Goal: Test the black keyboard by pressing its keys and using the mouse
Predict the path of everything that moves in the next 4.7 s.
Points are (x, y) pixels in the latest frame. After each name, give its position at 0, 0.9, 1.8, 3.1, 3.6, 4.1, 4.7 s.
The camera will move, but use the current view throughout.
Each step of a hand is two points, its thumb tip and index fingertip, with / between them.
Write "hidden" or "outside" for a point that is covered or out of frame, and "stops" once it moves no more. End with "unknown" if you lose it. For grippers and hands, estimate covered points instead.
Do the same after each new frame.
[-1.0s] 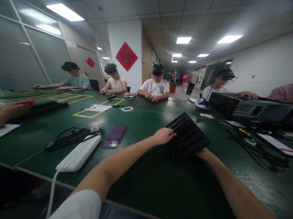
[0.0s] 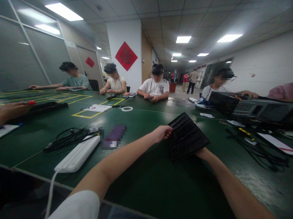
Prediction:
black gridded keyboard panel: (186, 137) (170, 119) (152, 114) (186, 137) stops
left hand: (174, 130)/(171, 131) (167, 122)/(160, 121) (153, 116)/(147, 115) (170, 130)/(170, 128) (174, 132)/(172, 134) (172, 136)/(173, 135) (175, 136)/(176, 135)
right hand: (186, 135)/(182, 134) (197, 138)/(196, 131) (198, 138)/(199, 132) (188, 134)/(183, 134) unknown

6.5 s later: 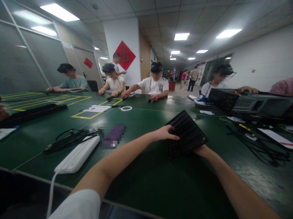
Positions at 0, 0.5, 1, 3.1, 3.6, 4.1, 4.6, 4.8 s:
black gridded keyboard panel: (185, 135) (181, 128) (130, 111) (186, 134) stops
left hand: (179, 139)/(175, 131) (176, 133)/(169, 127) (134, 112)/(126, 113) (170, 127)/(168, 130) (175, 132)/(174, 132) (173, 134)/(173, 135) (176, 131)/(173, 135) (173, 134)/(175, 133)
right hand: (187, 136)/(183, 131) (189, 134)/(185, 129) (204, 132)/(211, 127) (189, 130)/(183, 132) unknown

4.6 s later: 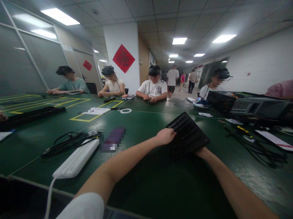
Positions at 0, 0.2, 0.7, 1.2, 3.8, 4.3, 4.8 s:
left hand: (176, 133)/(173, 137) (174, 137)/(176, 135) (171, 129)/(171, 129) (182, 144)/(177, 136) (164, 127)/(164, 130) (173, 136)/(172, 135) (173, 136)/(172, 137)
right hand: (188, 135)/(185, 133) (188, 136)/(185, 133) (189, 133)/(182, 132) (186, 136)/(183, 132) (186, 137)/(184, 138) (181, 132)/(176, 136) unknown

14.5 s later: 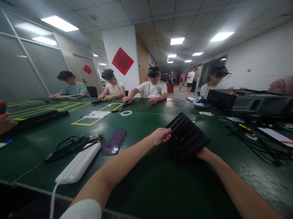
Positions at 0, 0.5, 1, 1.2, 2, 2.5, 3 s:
left hand: (170, 130)/(171, 133) (174, 135)/(171, 137) (174, 135)/(172, 139) (174, 137)/(173, 140) (175, 138)/(174, 139) (171, 136)/(172, 135) (180, 143)/(175, 138)

